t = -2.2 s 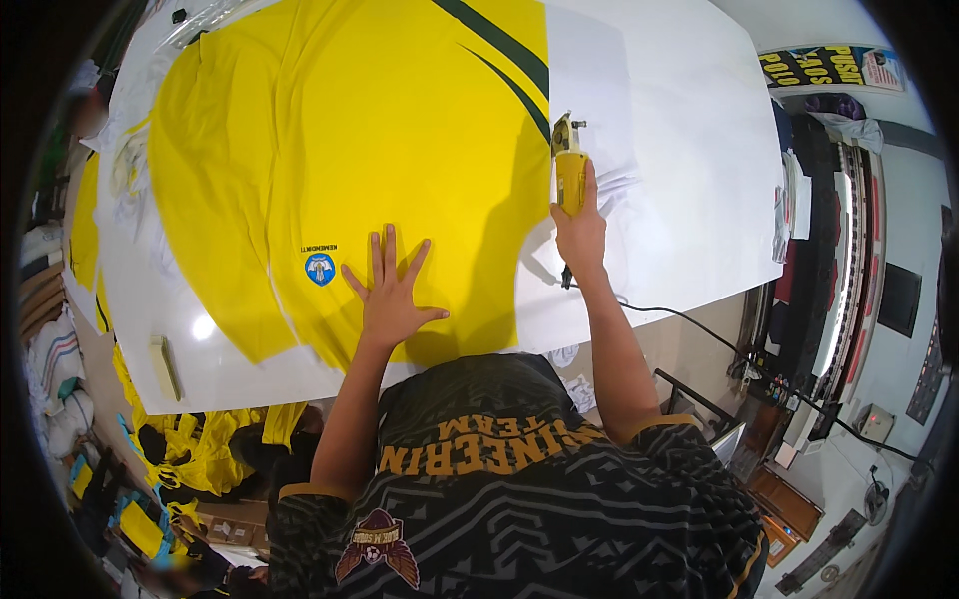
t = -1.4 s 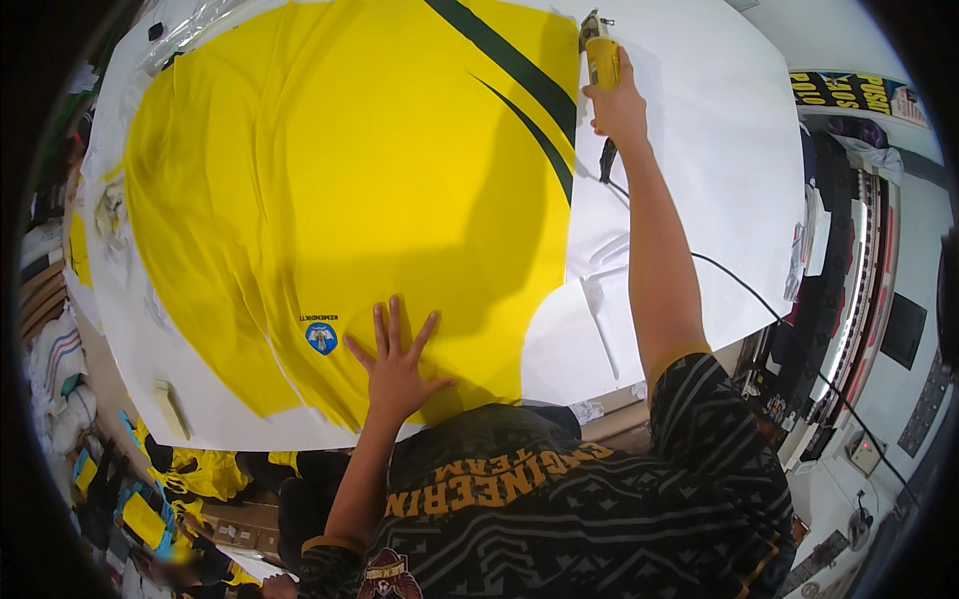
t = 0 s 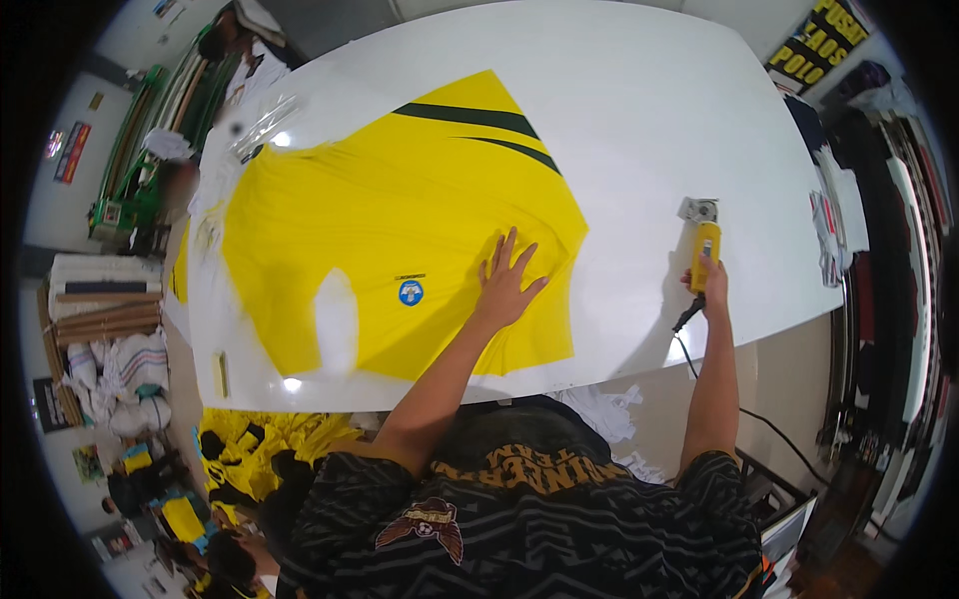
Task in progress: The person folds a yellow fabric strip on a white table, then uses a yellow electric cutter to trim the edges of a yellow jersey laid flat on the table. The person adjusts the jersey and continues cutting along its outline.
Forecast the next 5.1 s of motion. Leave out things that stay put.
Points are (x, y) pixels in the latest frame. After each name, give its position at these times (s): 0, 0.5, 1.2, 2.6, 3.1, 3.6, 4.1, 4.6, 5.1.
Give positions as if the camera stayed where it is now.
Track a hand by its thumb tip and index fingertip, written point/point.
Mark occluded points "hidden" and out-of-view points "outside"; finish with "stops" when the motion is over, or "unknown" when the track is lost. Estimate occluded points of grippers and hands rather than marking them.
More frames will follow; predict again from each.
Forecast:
yellow electric fabric cutter: (704, 247) (696, 311) (696, 311) (714, 239) (707, 324) (583, 384) (558, 380) (553, 361) (539, 328)
yellow jersey panel with blue logo: (442, 240) (422, 242) (435, 226) (543, 165) (531, 186) (511, 198) (491, 203) (448, 194) (448, 194)
yellow jersey panel with green stripes: (273, 262) (279, 269) (266, 247) (352, 226) (356, 242) (349, 256) (337, 268) (317, 281) (317, 281)
left hand: (546, 283)/(534, 244) (360, 359)/(340, 360) (225, 274)/(227, 266) (375, 325)/(349, 313) (381, 342)/(353, 329) (385, 338)/(362, 318) stops
right hand: (702, 252)/(700, 258) (567, 325)/(590, 323) (627, 69)/(621, 77) (697, 257)/(708, 260) (691, 345)/(704, 339) (580, 417)/(603, 372) (551, 414)/(571, 369) (546, 393)/(572, 348) (544, 361)/(566, 312)

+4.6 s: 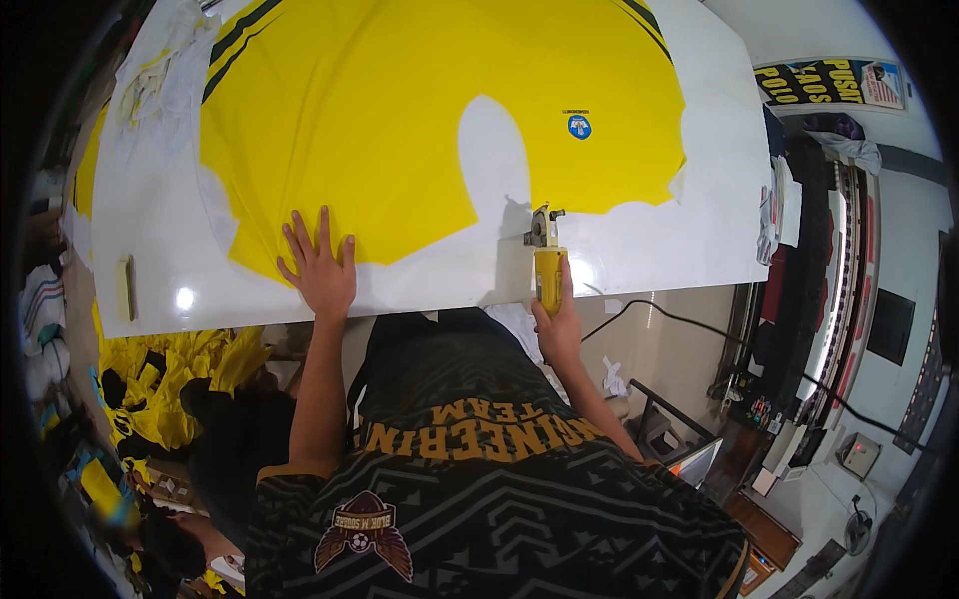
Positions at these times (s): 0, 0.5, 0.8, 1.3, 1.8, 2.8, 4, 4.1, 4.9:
yellow electric fabric cutter: (548, 270) (550, 233) (552, 210) (547, 163) (539, 133) (523, 110) (542, 192) (539, 191) (506, 124)
yellow jersey panel with blue logo: (569, 93) (569, 93) (569, 93) (569, 93) (569, 93) (569, 93) (578, 77) (576, 74) (583, 68)
left hand: (347, 238)/(324, 208) (349, 239)/(324, 209) (349, 240)/(326, 210) (349, 241)/(323, 212) (347, 241)/(321, 213) (344, 241)/(319, 213) (395, 205)/(388, 207) (390, 205)/(382, 204) (414, 219)/(396, 182)
right hand: (537, 303)/(567, 259) (542, 269)/(572, 222) (548, 247)/(574, 199) (552, 205)/(568, 150) (552, 172)/(553, 117) (543, 147)/(529, 93) (546, 229)/(555, 172) (543, 229)/(552, 172) (511, 164)/(526, 109)

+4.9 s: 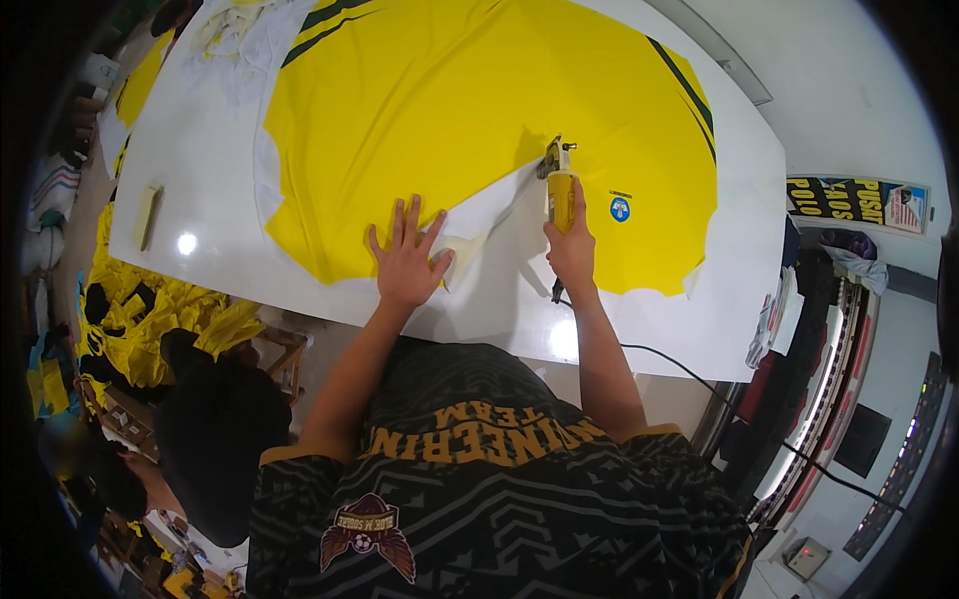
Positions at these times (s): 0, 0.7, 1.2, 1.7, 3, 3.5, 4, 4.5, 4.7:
yellow electric fabric cutter: (560, 192) (566, 136) (566, 89) (566, 48) (607, 55) (640, 282) (632, 351) (633, 331) (630, 323)
yellow jersey panel with blue logo: (629, 157) (629, 157) (629, 157) (629, 157) (629, 157) (620, 141) (524, 211) (533, 223) (496, 149)
yellow jersey panel with green stripes: (393, 127) (393, 127) (393, 127) (393, 127) (379, 89) (267, 133) stops
left hand: (449, 253)/(442, 212) (452, 260)/(443, 220) (451, 265)/(442, 227) (450, 269)/(442, 233) (320, 162)/(306, 136) (528, 183)/(535, 151) (540, 216)/(546, 185) (530, 163)/(495, 160) (417, 127)/(397, 99)
right hand: (551, 228)/(580, 181) (558, 171)/(584, 128) (560, 121)/(583, 83) (560, 74)/(583, 42) (609, 64)/(605, 69) (636, 301)/(625, 283) (620, 368)/(623, 347) (626, 354)/(630, 332) (617, 342)/(620, 325)

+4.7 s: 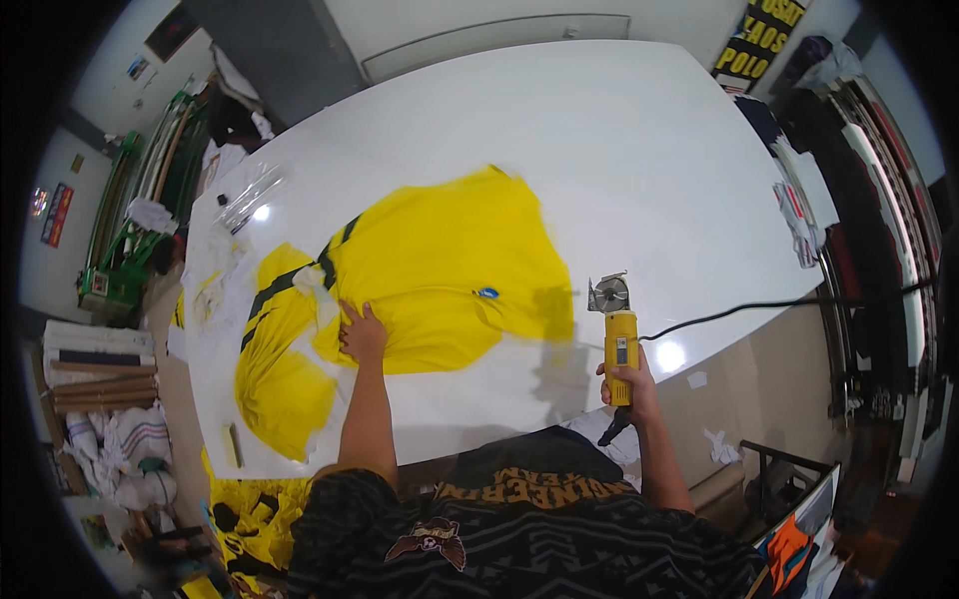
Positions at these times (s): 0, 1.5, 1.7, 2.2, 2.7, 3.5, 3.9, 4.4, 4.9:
yellow electric fabric cutter: (620, 341) (553, 348) (548, 340) (548, 329) (550, 335) (531, 299) (519, 275) (507, 241) (521, 281)
yellow jersey panel with blue logo: (447, 273) hidden (409, 302) (409, 302) (409, 302) (409, 302) (409, 302) (409, 304) (386, 329)
right hand: (614, 368)/(617, 347) (562, 381)/(567, 328) (559, 373)/(563, 319) (560, 362)/(562, 308) (562, 367)/(563, 313) (546, 332)/(546, 277) (536, 308)/(533, 254) (524, 270)/(518, 217) (541, 315)/(534, 258)

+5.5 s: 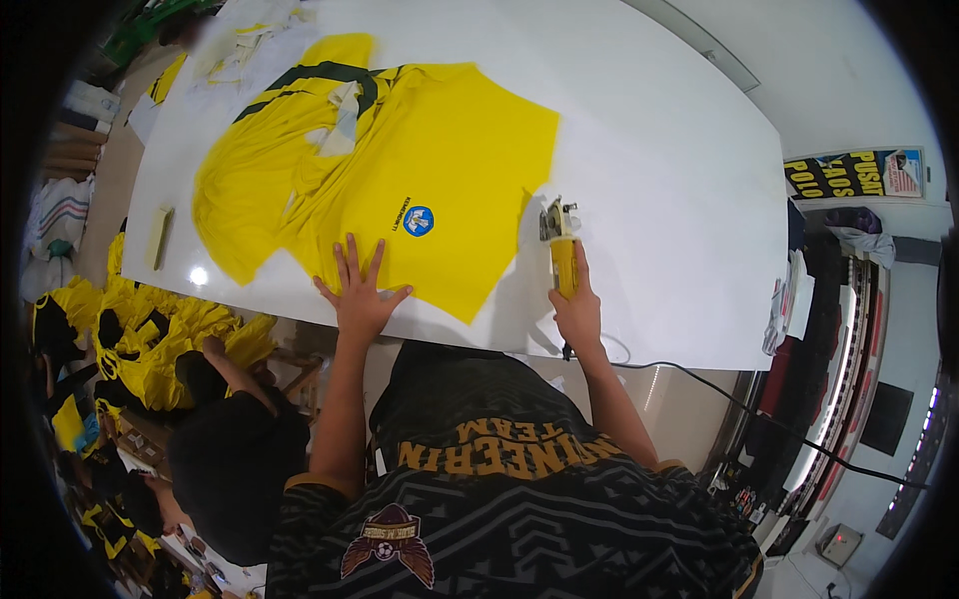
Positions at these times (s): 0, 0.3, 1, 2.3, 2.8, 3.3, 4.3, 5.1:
yellow electric fabric cutter: (563, 258) (561, 228) (559, 206) (583, 123) (633, 177) (629, 194) stops
yellow jersey panel with blue logo: (427, 183) (431, 183) (431, 183) (431, 183) (429, 179) (426, 185) (522, 254) (128, 168)
left hand: (407, 290)/(380, 245) (404, 285)/(380, 242) (382, 270)/(365, 231) (381, 274)/(362, 234) (356, 266)/(342, 233) (433, 294)/(395, 260) (511, 277)/(484, 233) (153, 174)/(129, 175)
right hand: (557, 294)/(583, 242) (554, 265)/(583, 216) (551, 241)/(585, 196) (575, 147)/(604, 116) (624, 184)/(639, 171) (536, 203)/(556, 160) (547, 269)/(524, 249) (446, 300)/(461, 251)

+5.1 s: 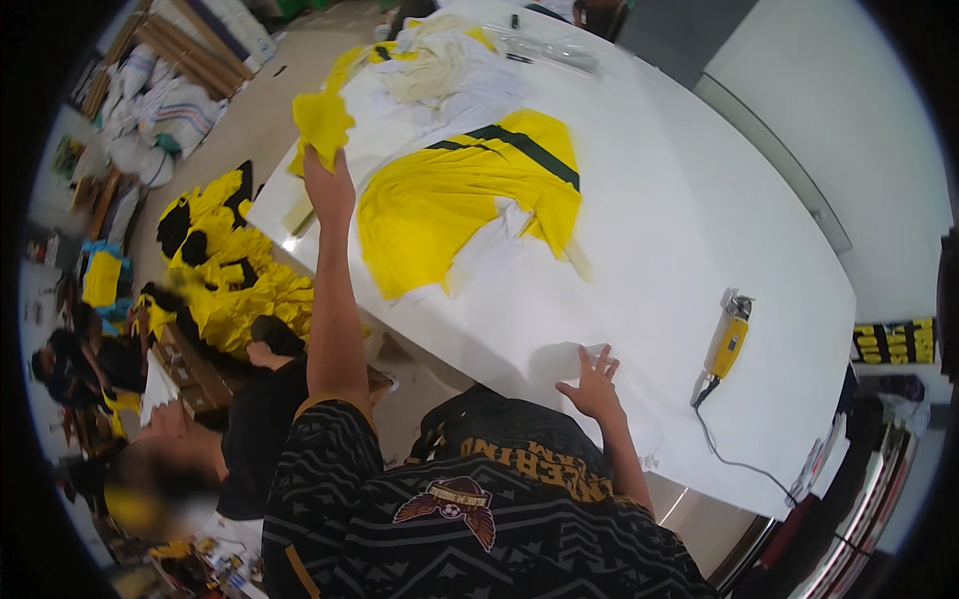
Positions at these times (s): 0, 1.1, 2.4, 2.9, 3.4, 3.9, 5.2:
yellow electric fabric cutter: (730, 341) (730, 341) hidden hidden hidden (719, 349) (652, 495)
yellow jersey panel with blue logo: (321, 129) (355, 149) stops
yellow jersey panel with green stripes: (457, 192) (543, 254) (656, 247) (687, 198) (697, 206) (673, 199) (613, 282)
left hand: (348, 153)/(320, 136) (540, 314)/(554, 306) (499, 24)/(491, 20) (550, 233)/(550, 208) (587, 217)/(588, 191) (584, 220)/(585, 193) (493, 304)/(486, 269)
right hand: (560, 385)/(585, 349) (624, 370)/(645, 340) (655, 463)/(667, 419) (705, 383)/(722, 390) (711, 373)/(710, 383) (704, 353)/(721, 358) (625, 512)/(648, 508)

